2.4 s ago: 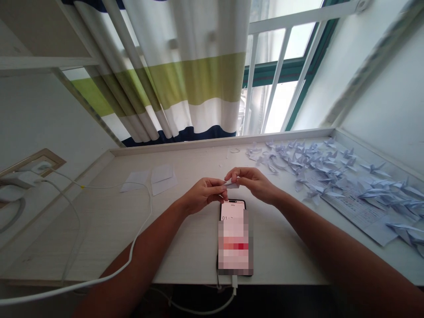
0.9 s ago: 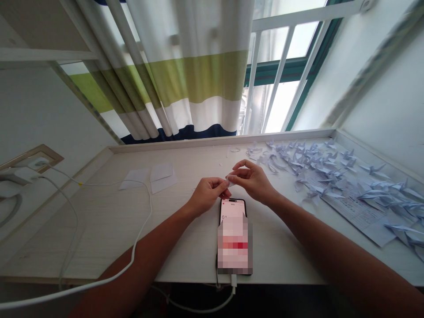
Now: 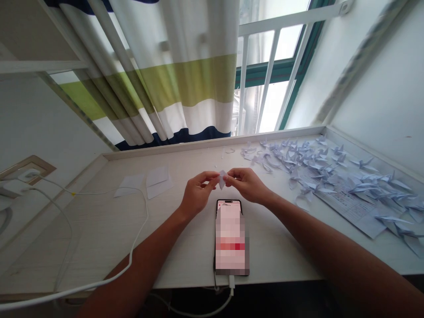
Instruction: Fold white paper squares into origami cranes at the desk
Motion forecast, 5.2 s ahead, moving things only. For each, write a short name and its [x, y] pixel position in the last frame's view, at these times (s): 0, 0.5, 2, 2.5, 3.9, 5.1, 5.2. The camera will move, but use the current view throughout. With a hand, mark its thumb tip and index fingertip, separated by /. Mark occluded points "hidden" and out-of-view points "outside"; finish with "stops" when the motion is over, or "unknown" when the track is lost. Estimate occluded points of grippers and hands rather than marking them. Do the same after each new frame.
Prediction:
small folded white paper: [222, 179] [220, 182] [212, 173] [218, 179] [220, 175] [220, 173] [219, 171]
left hand: [220, 178]/[220, 175] [222, 180]/[218, 181] [213, 171]/[215, 178] [223, 178]/[225, 181] [225, 180]/[227, 181] [222, 178]/[223, 180] [219, 177]/[220, 176]
right hand: [221, 177]/[223, 183] [219, 177]/[221, 186] [217, 180]/[218, 168] [221, 178]/[221, 177] [221, 174]/[224, 175] [229, 164]/[228, 163] [228, 166]/[226, 162]

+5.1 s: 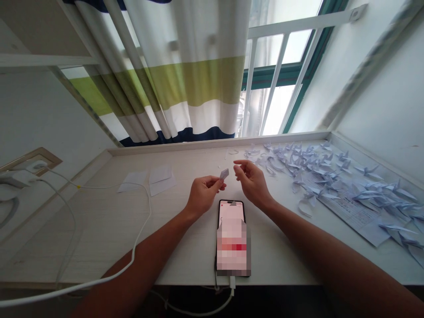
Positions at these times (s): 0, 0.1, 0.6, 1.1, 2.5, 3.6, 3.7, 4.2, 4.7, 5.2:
small folded white paper: [225, 174] [223, 172] [226, 173] [223, 175] [224, 182] [224, 179] [222, 178] [222, 176] [223, 183] [223, 181]
left hand: [227, 179]/[227, 180] [223, 178]/[224, 176] [225, 177]/[222, 174] [227, 177]/[222, 166] [222, 180]/[223, 182] [229, 178]/[229, 182] [228, 177]/[228, 182] [225, 177]/[225, 172] [224, 177]/[224, 178] [222, 176]/[223, 176]
right hand: [234, 165]/[232, 164] [233, 167]/[231, 163] [228, 175]/[226, 166] [224, 179]/[224, 177] [227, 183]/[224, 183] [226, 175]/[227, 176] [225, 177]/[225, 179] [224, 176]/[228, 175] [223, 178]/[224, 175] [226, 175]/[223, 180]

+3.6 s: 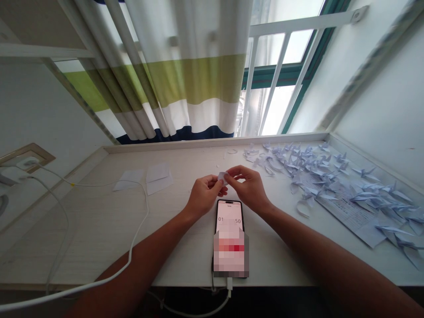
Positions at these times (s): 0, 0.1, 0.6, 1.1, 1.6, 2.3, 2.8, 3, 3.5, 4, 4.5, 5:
left hand: [227, 178]/[227, 181] [227, 176]/[227, 182] [224, 177]/[223, 171] [223, 176]/[223, 178] [221, 175]/[222, 176] [223, 179]/[224, 180] [222, 177]/[220, 180] [221, 175]/[221, 172] [225, 179]/[226, 181] [222, 181]/[223, 175] stops
right hand: [225, 175]/[225, 175] [224, 176]/[223, 178] [222, 175]/[226, 174] [222, 178]/[223, 174] [225, 174]/[222, 180] [225, 175]/[225, 183] [221, 182]/[219, 179] [224, 178]/[222, 175] [229, 171]/[228, 167] [223, 187]/[218, 184] [225, 182]/[225, 184] [227, 181]/[227, 186]

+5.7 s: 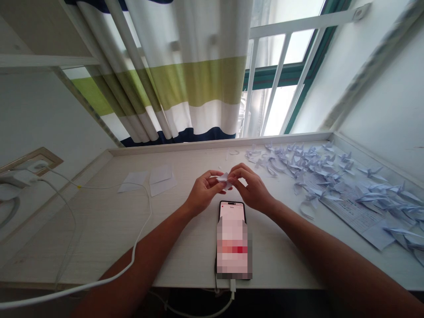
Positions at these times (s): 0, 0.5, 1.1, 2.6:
small folded white paper: [225, 180] [225, 180] [225, 185] [219, 187]
left hand: [228, 181]/[225, 176] [227, 178]/[222, 176] [227, 181]/[223, 181] [216, 182]/[216, 180]
right hand: [229, 178]/[230, 182] [225, 185]/[223, 176] [226, 180]/[226, 182] [223, 191]/[219, 190]

